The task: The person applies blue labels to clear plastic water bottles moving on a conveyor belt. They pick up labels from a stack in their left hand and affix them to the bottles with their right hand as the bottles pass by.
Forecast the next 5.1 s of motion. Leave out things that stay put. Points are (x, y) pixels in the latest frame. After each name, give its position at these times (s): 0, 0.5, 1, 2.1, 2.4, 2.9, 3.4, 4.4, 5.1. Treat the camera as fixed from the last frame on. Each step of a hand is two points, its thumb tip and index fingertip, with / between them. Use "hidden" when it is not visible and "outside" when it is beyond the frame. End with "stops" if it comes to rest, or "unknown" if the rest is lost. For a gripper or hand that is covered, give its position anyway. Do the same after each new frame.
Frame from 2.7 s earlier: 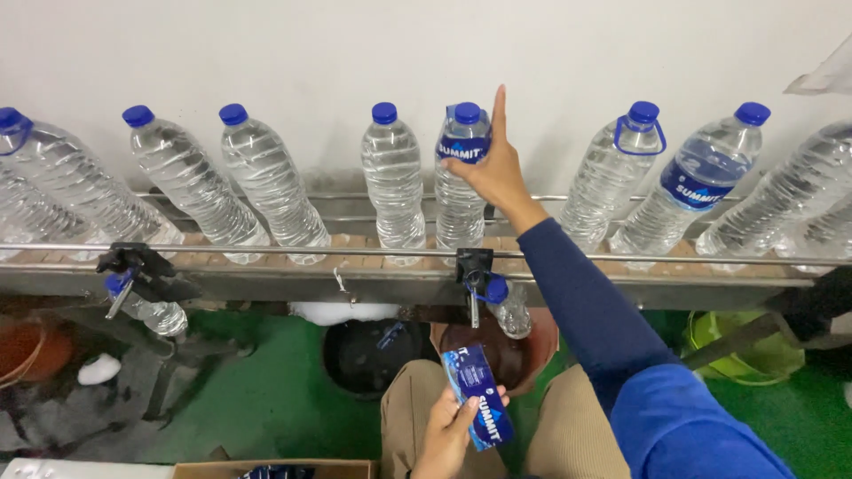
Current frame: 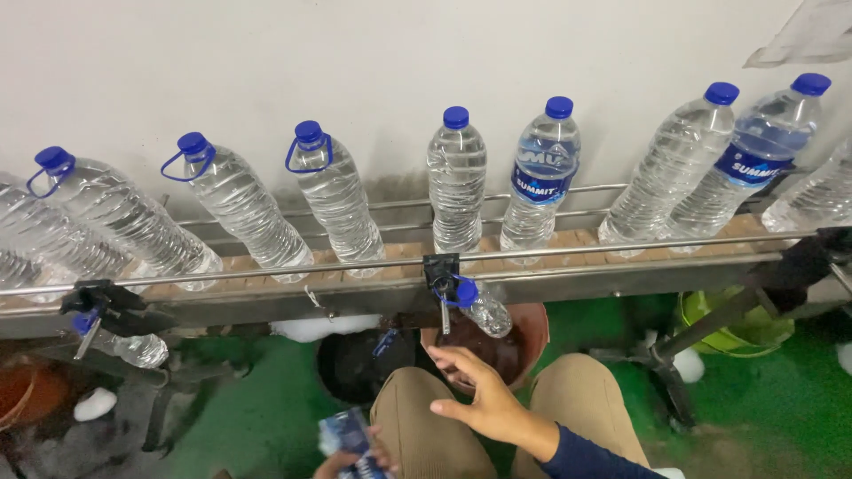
stack of blue labels: (351, 446) (497, 385) (510, 420) (488, 400) (485, 397) (422, 373) (493, 408) (460, 370) (511, 394)
blue Summit label sleeve: hidden (535, 404) (630, 260) (765, 109) (780, 153) outside outside hidden hidden
blue Summit label sleeve: hidden hidden hidden hidden hidden (492, 367) (532, 117) outside outside
blue Summit label sleeve: hidden hidden hidden hidden hidden hidden hidden (560, 345) (671, 102)
left hand: (385, 451)/(401, 427) (521, 380)/(509, 367) (520, 408)/(532, 402) (506, 395)/(479, 378) (507, 387)/(467, 371) (453, 368)/(430, 365) (499, 397)/(516, 385) (495, 359)/(451, 345) (515, 384)/(529, 374)
right hand: (435, 401)/(433, 347) (515, 396)/(515, 373) (599, 247)/(603, 257) (701, 123)/outside (704, 167)/outside (504, 377)/(498, 363) (504, 149)/(506, 121) (530, 356)/(509, 339) (624, 109)/(656, 63)

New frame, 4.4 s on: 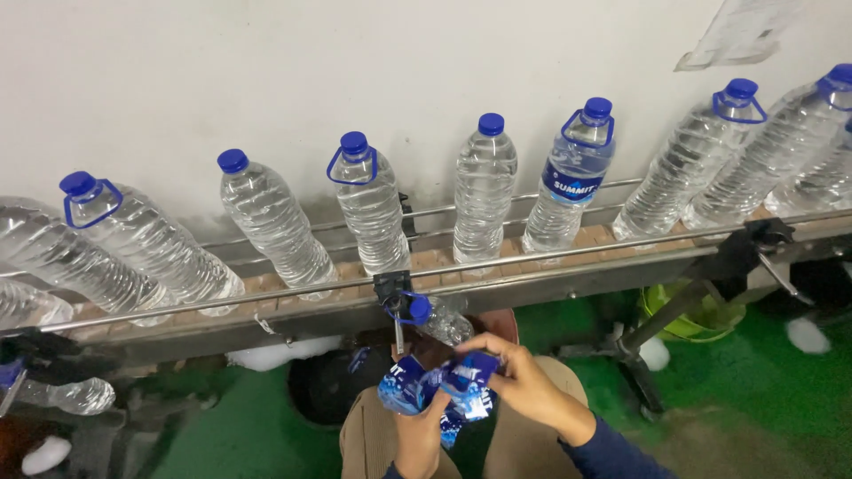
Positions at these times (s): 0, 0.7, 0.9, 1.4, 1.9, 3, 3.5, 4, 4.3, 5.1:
stack of blue labels: (415, 394) (466, 415) (465, 414) (444, 409) (484, 436) (448, 418) (404, 404) (474, 430) (470, 424) (391, 393)
blue Summit label sleeve: (470, 383) (576, 129) (600, 132) (683, 176) (683, 176) (683, 176) (683, 176) hidden hidden hidden
blue Summit label sleeve: hidden hidden hidden hidden (518, 238) (613, 168) (697, 174) stops
blue Summit label sleeve: hidden hidden hidden hidden hidden hidden (445, 384) (545, 125) (581, 130) (789, 141)
left hand: (448, 380)/(407, 367) (469, 405)/(483, 392) (474, 399)/(459, 382) (463, 393)/(438, 375) (483, 442)/(510, 432) (463, 408)/(444, 391) (437, 386)/(420, 373) (480, 437)/(502, 414) (484, 425)/(484, 410) (440, 392)/(413, 371)
right hand: (480, 376)/(458, 361) (552, 129)/(579, 84) (577, 148)/(657, 80) (526, 297)/(562, 243) (514, 221)/(517, 227) (582, 174)/(691, 124) (452, 414)/(447, 396) (528, 132)/(550, 95) (557, 149)/(642, 76) (444, 398)/(439, 368)

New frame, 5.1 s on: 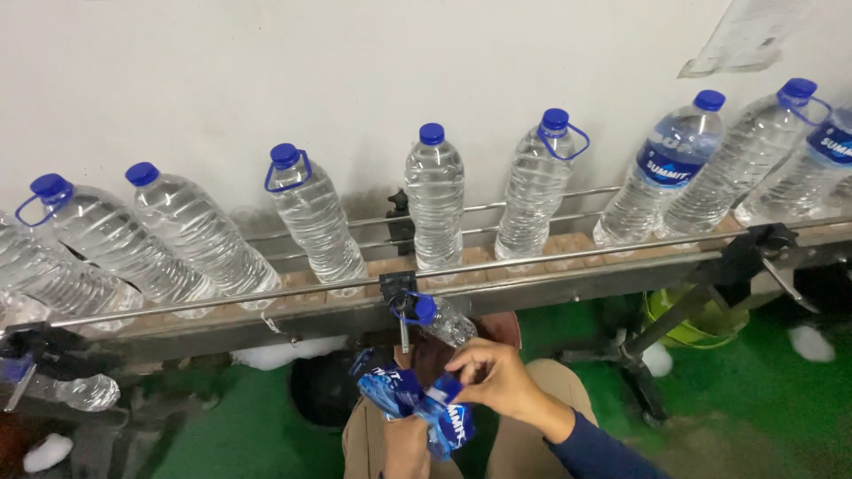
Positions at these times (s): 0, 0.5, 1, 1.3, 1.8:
stack of blue labels: (397, 392) (460, 426) (454, 417) (437, 405) (434, 412)
blue Summit label sleeve: (447, 411) (522, 122) (551, 159) (574, 178) (574, 178)
left hand: (445, 392)/(418, 371) (463, 414)/(482, 399) (466, 406)/(449, 392) (458, 393)/(428, 374) (425, 388)/(447, 382)
right hand: (449, 397)/(445, 367) (500, 126)/(513, 134) (526, 170)/(615, 107) (521, 228)/(606, 173) (441, 259)/(443, 264)

